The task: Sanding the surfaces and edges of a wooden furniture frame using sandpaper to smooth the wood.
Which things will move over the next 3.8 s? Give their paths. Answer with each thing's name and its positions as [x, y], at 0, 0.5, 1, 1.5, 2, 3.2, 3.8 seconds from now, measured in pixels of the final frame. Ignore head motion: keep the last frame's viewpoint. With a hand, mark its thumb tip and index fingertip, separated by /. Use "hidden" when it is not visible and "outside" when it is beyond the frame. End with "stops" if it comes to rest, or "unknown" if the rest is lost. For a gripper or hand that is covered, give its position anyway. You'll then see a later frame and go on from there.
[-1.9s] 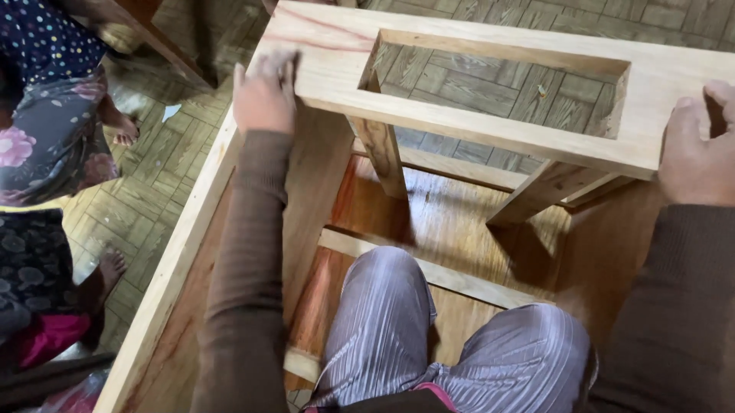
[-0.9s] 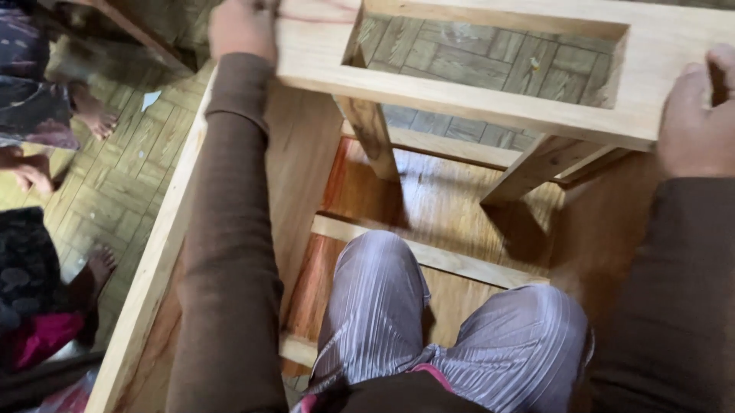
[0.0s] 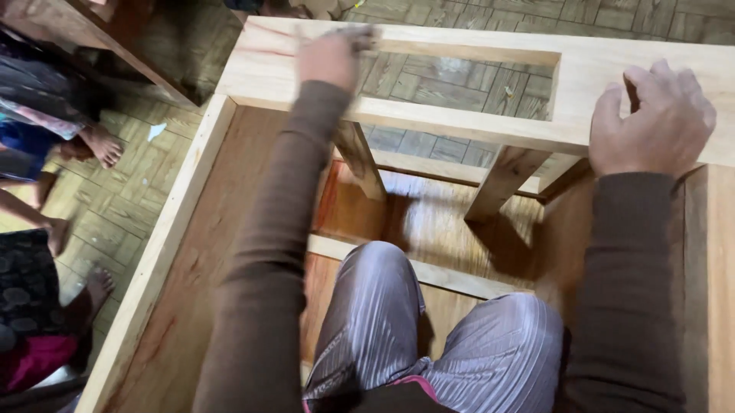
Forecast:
small reddish piece of sandpaper: [365, 40] [519, 138] [369, 105] [501, 131] [612, 145] [591, 119] [617, 116]
left hand: [363, 42]/[371, 46] [481, 161]/[522, 130] [371, 130]/[390, 93] [480, 151]/[517, 134] [605, 150]/[612, 153] [575, 125]/[610, 105] [620, 113]/[644, 104]
right hand: [622, 90]/[624, 90] [621, 88]/[622, 84] [613, 86]/[617, 90] outside outside outside outside

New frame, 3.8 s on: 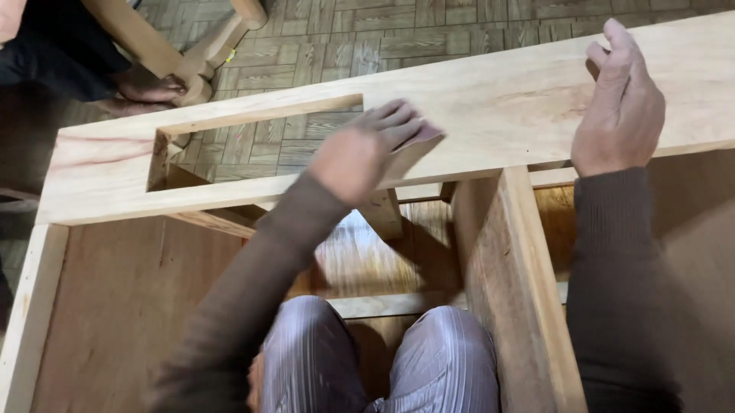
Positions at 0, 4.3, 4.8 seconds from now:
small reddish piece of sandpaper: [415, 145] [240, 176] [266, 203]
left hand: [415, 142]/[433, 128] [231, 230]/[224, 178] [254, 232]/[282, 201]

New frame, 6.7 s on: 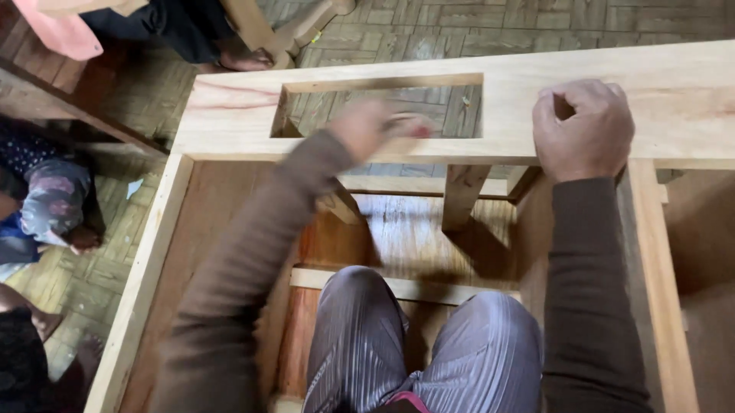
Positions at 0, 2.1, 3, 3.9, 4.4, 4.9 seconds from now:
small reddish piece of sandpaper: [411, 126] [364, 152] [336, 126] [436, 115] [479, 109] [456, 63]
left hand: [427, 121]/[431, 129] [348, 171]/[363, 150] [332, 128]/[346, 119] [190, 153]/[168, 133] unknown
right hand: [554, 95]/[548, 96] [554, 103]/[546, 96] [337, 146]/[335, 123] [446, 144]/[435, 123] [487, 123]/[483, 101] [463, 92]/[441, 66]

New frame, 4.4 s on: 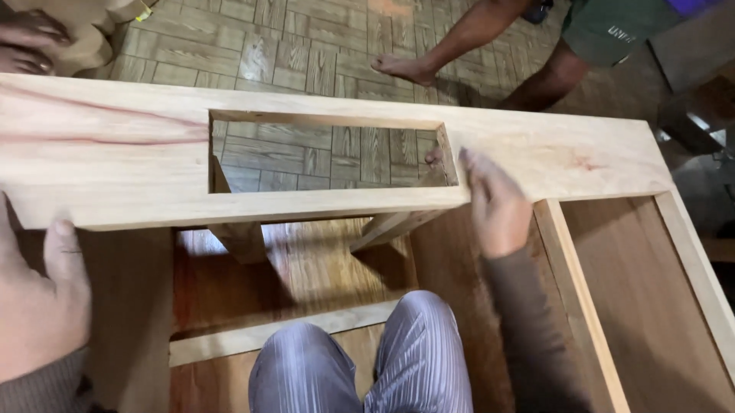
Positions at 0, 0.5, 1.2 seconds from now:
small reddish piece of sandpaper: [465, 159] [423, 109] [228, 106]
right hand: [475, 174]/[468, 153] [429, 136]/[407, 108] [228, 119]/[217, 99]

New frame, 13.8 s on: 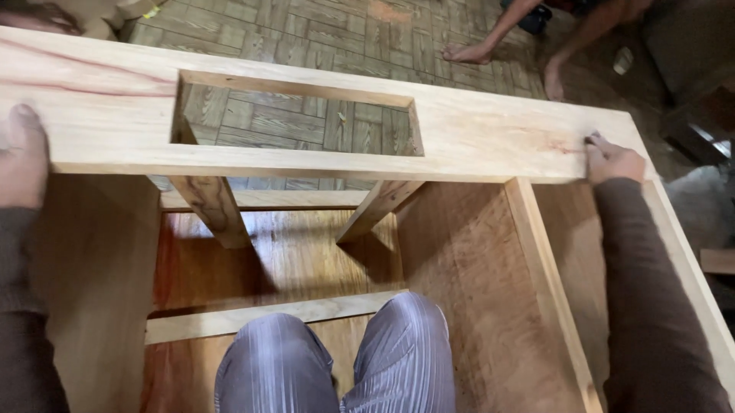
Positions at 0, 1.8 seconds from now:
small reddish piece of sandpaper: [593, 140] [529, 93]
right hand: [588, 143]/[590, 137] [527, 111]/[514, 101]

